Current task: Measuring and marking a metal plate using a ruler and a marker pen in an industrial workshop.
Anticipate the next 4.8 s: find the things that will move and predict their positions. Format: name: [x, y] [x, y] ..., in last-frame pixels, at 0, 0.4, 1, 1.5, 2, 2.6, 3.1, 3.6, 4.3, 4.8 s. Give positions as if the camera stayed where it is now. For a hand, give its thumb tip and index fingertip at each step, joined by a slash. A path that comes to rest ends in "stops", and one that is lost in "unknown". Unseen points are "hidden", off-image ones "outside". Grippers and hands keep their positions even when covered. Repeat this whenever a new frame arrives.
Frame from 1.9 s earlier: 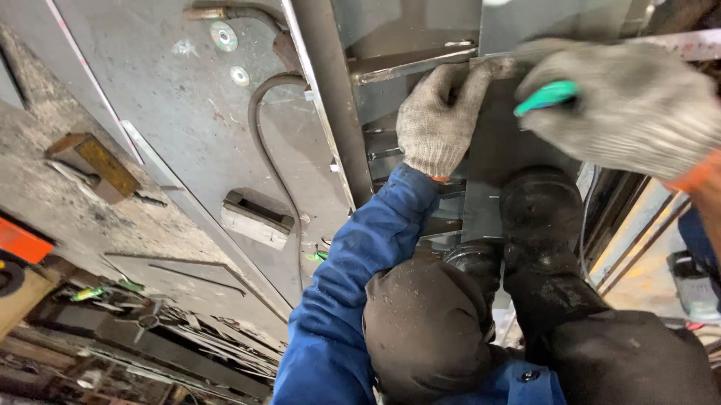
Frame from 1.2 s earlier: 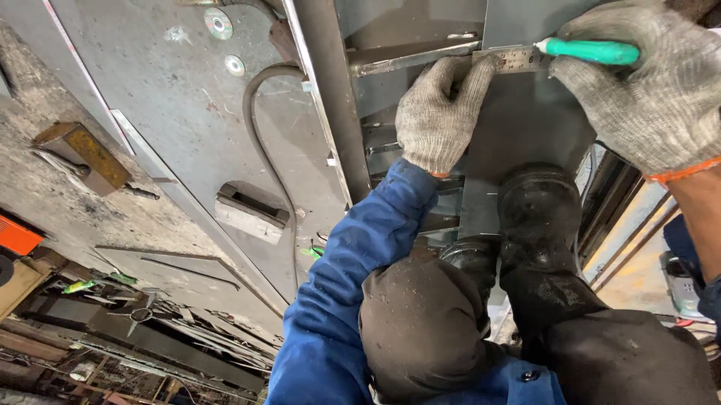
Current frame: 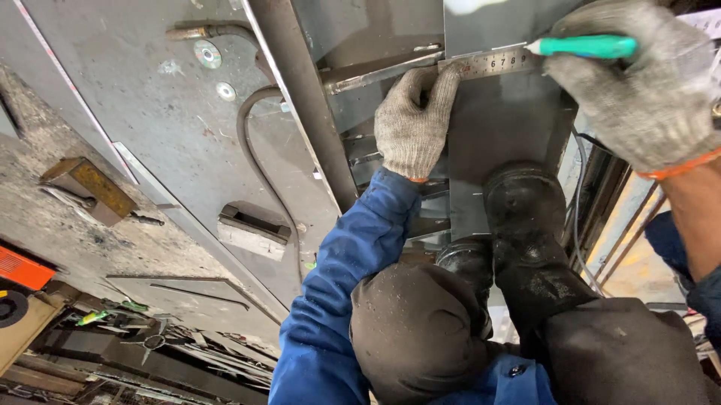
steel square ruler: [518, 60] [486, 62] [526, 58] [545, 64] [563, 48] [605, 11] [551, 29] [522, 39] [529, 41] [530, 39]
green marker pen: [582, 46] [540, 50] [587, 44] [653, 36] [688, 19] outside outside outside outside outside
left hand: [456, 73]/[443, 70] [456, 73]/[443, 69] [457, 75]/[444, 71] [451, 86]/[437, 82] [322, 128]/[289, 116] [351, 165]/[324, 150] [336, 193]/[269, 172] [434, 65]/[408, 53] [436, 57]/[432, 67] [432, 52]/[430, 68]
right hand: [563, 64]/[571, 36] [522, 68]/[535, 45] [559, 60]/[567, 37] [624, 68]/[621, 60] unknown

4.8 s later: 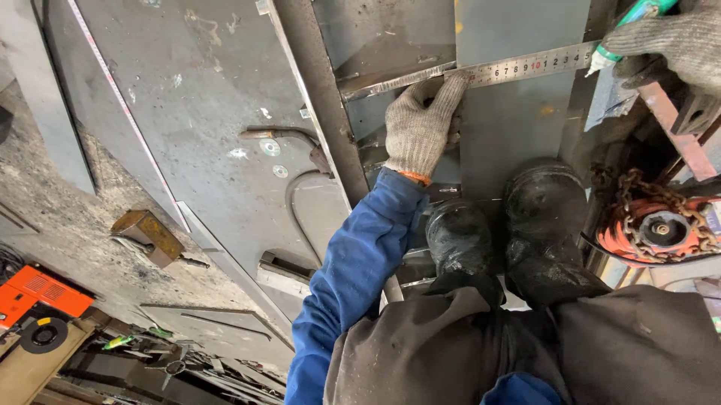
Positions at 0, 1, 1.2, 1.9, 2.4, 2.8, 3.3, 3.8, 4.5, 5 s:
steel square ruler: [541, 64] [534, 64] [530, 62] [524, 67] [520, 65] [538, 68] [532, 70] [536, 67] [530, 70] [553, 70]
green marker pen: [631, 25] [617, 27] [614, 23] [622, 20] [613, 22] [652, 27] [625, 36] [669, 18] [652, 29] [675, 27]
left hand: [461, 78]/[459, 91] [453, 80]/[451, 89] [450, 80]/[450, 89] [452, 82]/[449, 84] [453, 79]/[449, 85] [452, 82]/[448, 87] [454, 83]/[450, 91] [448, 82]/[443, 93] [449, 83]/[445, 94] [450, 87]/[445, 99]
right hand: [607, 331]/[597, 308] [596, 338]/[586, 311] [590, 333]/[580, 310] [580, 360]/[565, 321] [581, 341]/[565, 306] [659, 267]/[646, 235] [607, 74]/[604, 46] [639, 65]/[640, 41] [635, 58]/[627, 40] [662, 33]/[652, 22]

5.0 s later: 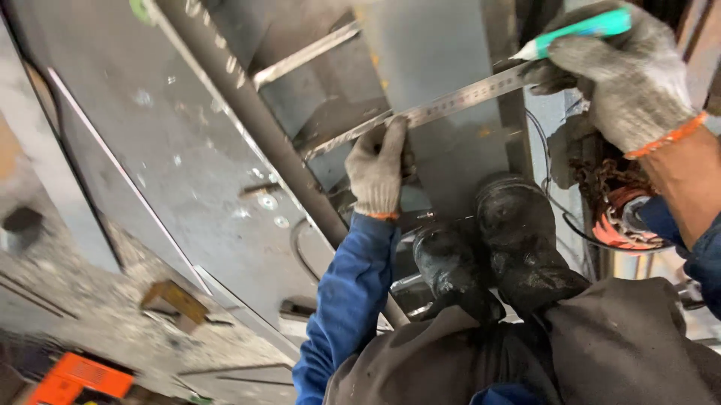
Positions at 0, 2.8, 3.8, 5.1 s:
steel square ruler: [484, 90] [433, 108] [411, 114] [427, 102]
green marker pen: [572, 35] [485, 92] [438, 100] [458, 85]
left hand: [403, 122]/[406, 131] [393, 124]/[400, 136] [390, 126]/[393, 125] [385, 121]/[390, 124]
right hand: [562, 42]/[552, 34] [487, 111]/[491, 82] [427, 115]/[429, 93] [444, 101]/[446, 79]

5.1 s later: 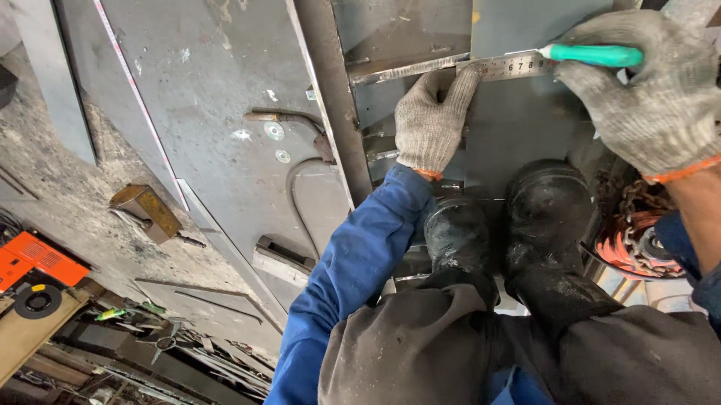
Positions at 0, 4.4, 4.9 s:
steel square ruler: [526, 65] [577, 106] [571, 110]
left hand: [473, 72]/[466, 78] [460, 149]/[463, 132] [463, 150]/[457, 135]

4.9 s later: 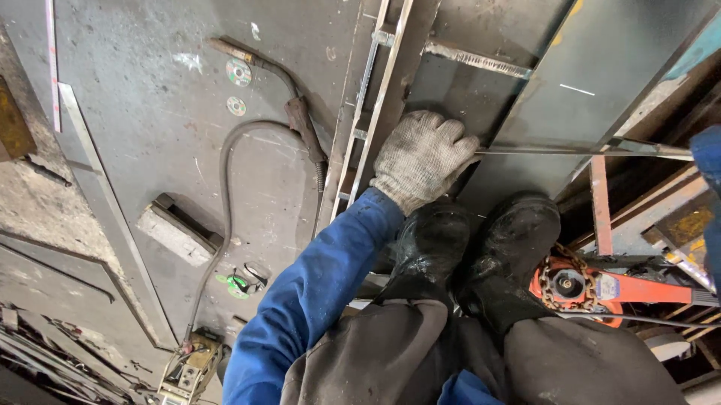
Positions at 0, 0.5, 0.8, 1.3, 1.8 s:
steel square ruler: [586, 153] [574, 156] [570, 141] [592, 148] [525, 9]
green marker pen: hidden [694, 64] outside hidden hidden
left hand: [473, 162]/[471, 146] [507, 170]/[505, 151] [482, 142]/[485, 129] [453, 143]/[468, 136] [466, 138]/[489, 115]

